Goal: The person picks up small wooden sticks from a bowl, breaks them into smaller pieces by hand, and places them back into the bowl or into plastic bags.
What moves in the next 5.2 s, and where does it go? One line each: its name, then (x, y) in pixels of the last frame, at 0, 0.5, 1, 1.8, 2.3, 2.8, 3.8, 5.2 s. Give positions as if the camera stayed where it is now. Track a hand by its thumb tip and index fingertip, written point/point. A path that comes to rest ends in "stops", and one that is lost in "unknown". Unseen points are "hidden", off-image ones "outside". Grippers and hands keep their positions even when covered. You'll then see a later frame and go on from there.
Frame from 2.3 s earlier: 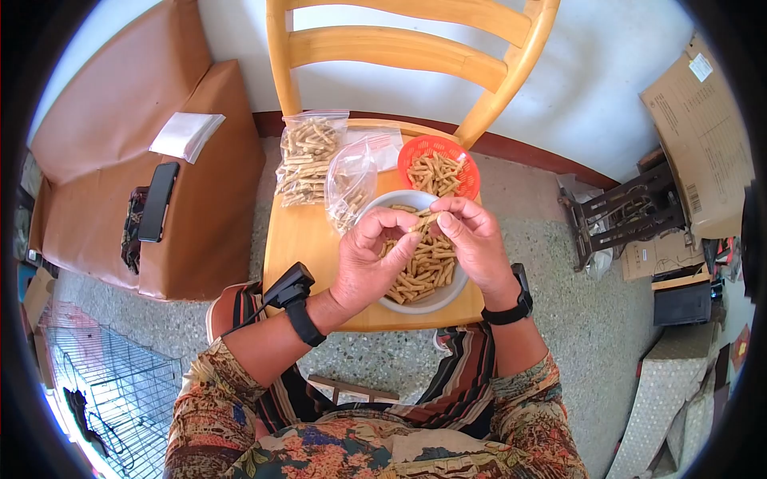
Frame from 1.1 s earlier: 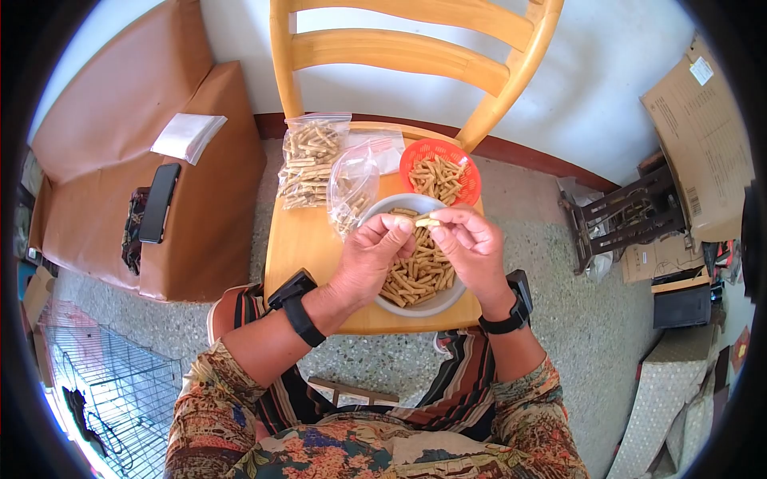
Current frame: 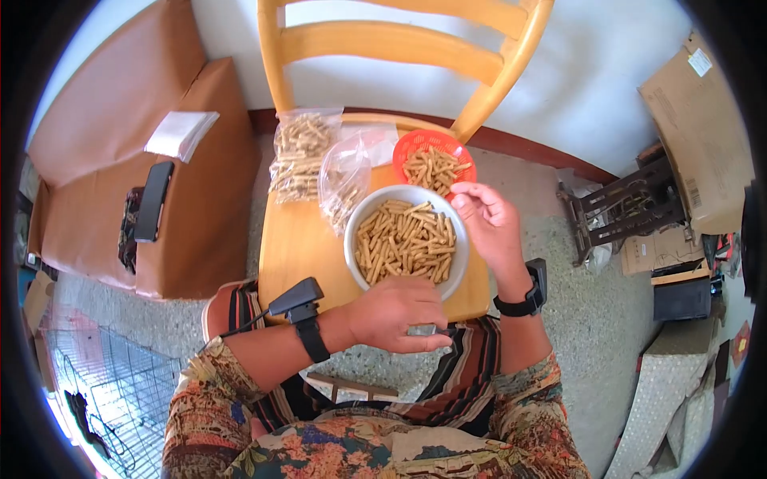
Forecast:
left hand: (444, 339)/(438, 328) (444, 354)/(434, 341) (420, 268)/(417, 260) (400, 228)/(412, 231) (403, 231)/(418, 230) (406, 234)/(418, 225) (407, 232)/(406, 214) (444, 339)/(443, 330)
right hand: (466, 195)/(462, 185) (397, 242)/(402, 237) (427, 206)/(421, 207) (432, 217)/(414, 207) (439, 210)/(423, 209) (437, 215)/(425, 209) (416, 223)/(407, 214) (406, 237)/(401, 228)

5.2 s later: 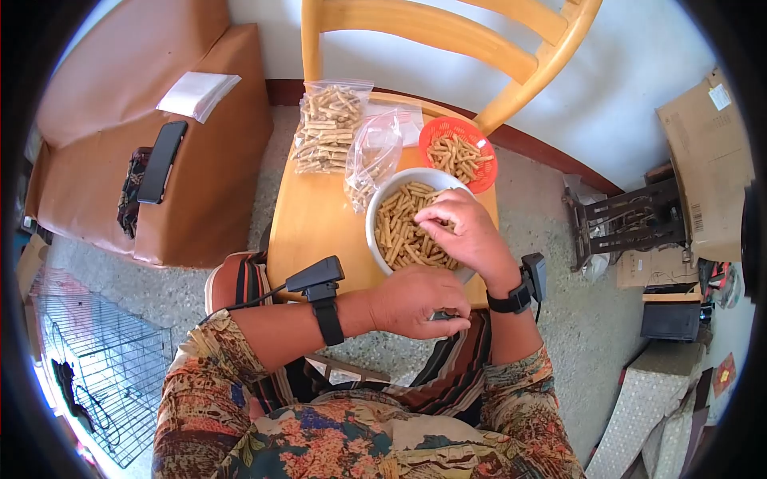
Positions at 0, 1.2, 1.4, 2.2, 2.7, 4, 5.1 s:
small wooden stick: hidden (459, 195) (453, 201) (454, 201) (441, 207) (391, 135) hidden
left hand: (461, 326)/(462, 317) (442, 215)/(445, 200) (439, 216)/(443, 211) (434, 210)/(445, 213) (440, 216)/(439, 201) (451, 258)/(443, 267) (462, 315)/(454, 307)
right hand: (431, 220)/(427, 211) (459, 200)/(447, 191) (454, 211)/(439, 201) (475, 194)/(454, 189) (455, 201)/(435, 197) (412, 127)/(419, 117) (421, 207)/(421, 194)

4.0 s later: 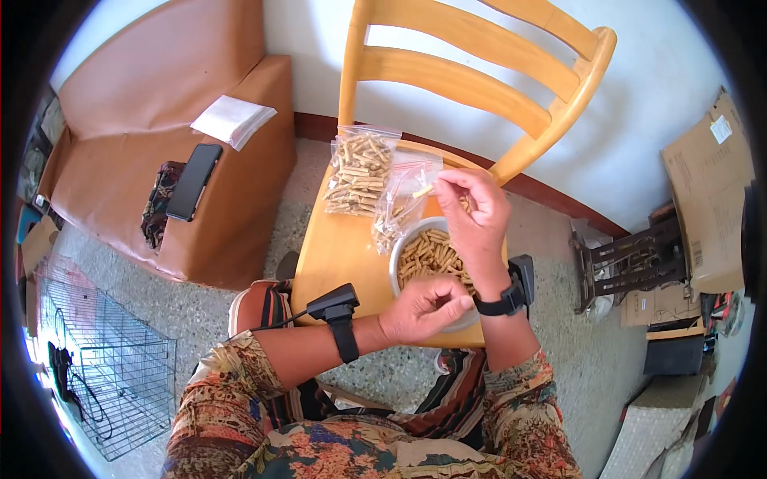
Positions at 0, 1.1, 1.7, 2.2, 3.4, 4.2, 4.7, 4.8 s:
small wooden stick: hidden (434, 251) (467, 249) (462, 253) (463, 257) (463, 243) (444, 184) (418, 185)
left hand: (466, 300)/(459, 308) (473, 350)/(466, 343) (450, 255)/(456, 245) (458, 262)/(461, 247) (459, 264)/(463, 249) (445, 243)/(454, 261) (382, 174)/(368, 157) (392, 187)/(378, 161)
right hand: (442, 184)/(447, 176) (441, 253)/(442, 242) (477, 254)/(476, 243) (468, 257)/(466, 250) (463, 260)/(463, 252) (466, 260)/(469, 250) (459, 191)/(463, 180) (434, 186)/(437, 176)

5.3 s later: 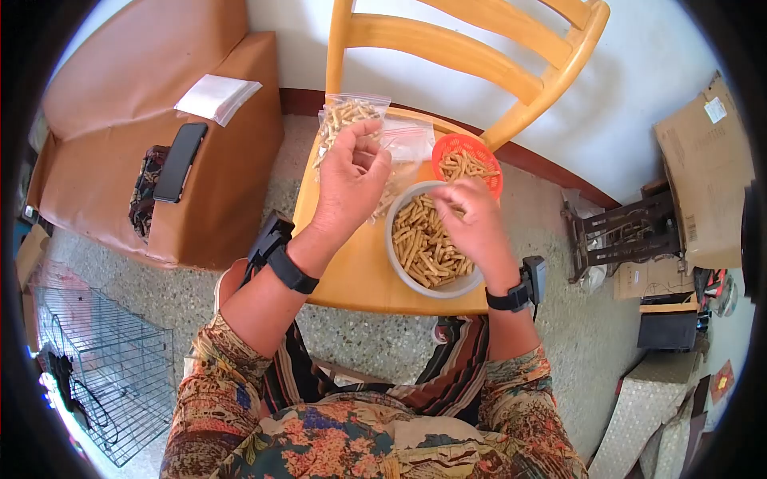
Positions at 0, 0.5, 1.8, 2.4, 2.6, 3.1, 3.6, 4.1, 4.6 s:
left hand: (387, 158)/(379, 130) (433, 203)/(439, 186) (454, 216)/(459, 213) (451, 214)/(459, 195) (453, 220)/(460, 190) (449, 214)/(454, 190) (447, 213)/(457, 207) (453, 217)/(466, 211) (451, 220)/(456, 200)
right hand: (438, 200)/(439, 195) (416, 242)/(410, 227) (471, 230)/(462, 220) (475, 219)/(476, 209) (476, 218)/(478, 209) (476, 219)/(480, 207) (479, 223)/(482, 213) stops

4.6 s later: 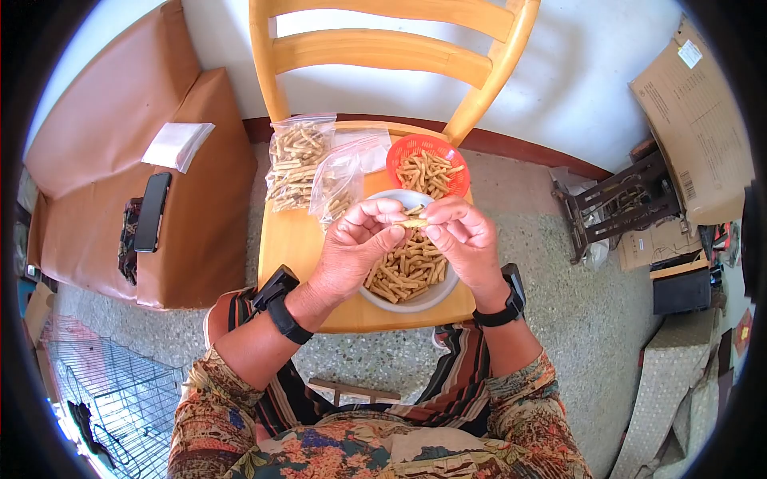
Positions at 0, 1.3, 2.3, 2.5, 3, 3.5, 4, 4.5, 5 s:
small wooden stick: (412, 223) (427, 214) hidden hidden hidden hidden hidden hidden hidden
left hand: (395, 232)/(397, 210) (366, 209)/(380, 195) (362, 198)/(377, 198) (353, 194)/(368, 191) (368, 203)/(383, 201) (384, 214)/(394, 208) (392, 225)/(398, 215) (398, 231)/(395, 207) (405, 237)/(409, 218)
right hand: (430, 231)/(433, 223) (435, 208)/(442, 201) (410, 213)/(413, 208) (402, 267)/(405, 261) (422, 234)/(418, 232) (417, 237)/(413, 216) (428, 230)/(418, 217) (406, 238)/(403, 227) (422, 223)/(420, 209)

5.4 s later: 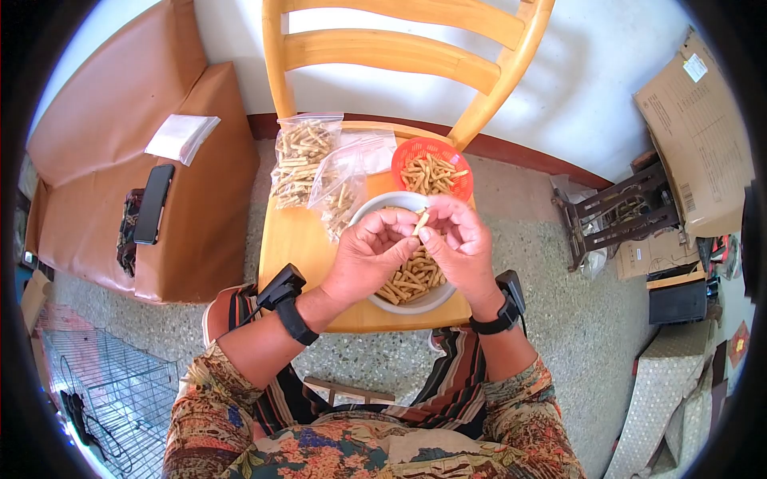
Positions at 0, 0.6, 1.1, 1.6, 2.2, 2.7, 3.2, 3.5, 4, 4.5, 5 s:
small wooden stick: (421, 223) (429, 199) hidden hidden hidden hidden hidden hidden hidden hidden hidden
partly filled clear zip bag: (338, 188) (338, 188) (338, 188) (337, 182) (337, 211) (344, 199) stops
left hand: (414, 243)/(417, 224) (414, 244)/(409, 219) (418, 251)/(420, 241) (337, 187)/(326, 161) (328, 179)/(322, 156) (405, 272)/(414, 259) (402, 234)/(415, 231) (403, 232)/(412, 222) (419, 250)/(414, 244) (412, 244)/(413, 229) (408, 236)/(404, 225)
right hand: (426, 229)/(428, 210) (433, 206)/(434, 191) (356, 178)/(342, 162) (373, 215)/(364, 208) (387, 219)/(377, 211) (436, 255)/(431, 246) (440, 249)/(439, 239) (431, 233)/(427, 226) (437, 232)/(425, 229) (438, 218)/(425, 211) (422, 225)/(418, 211)

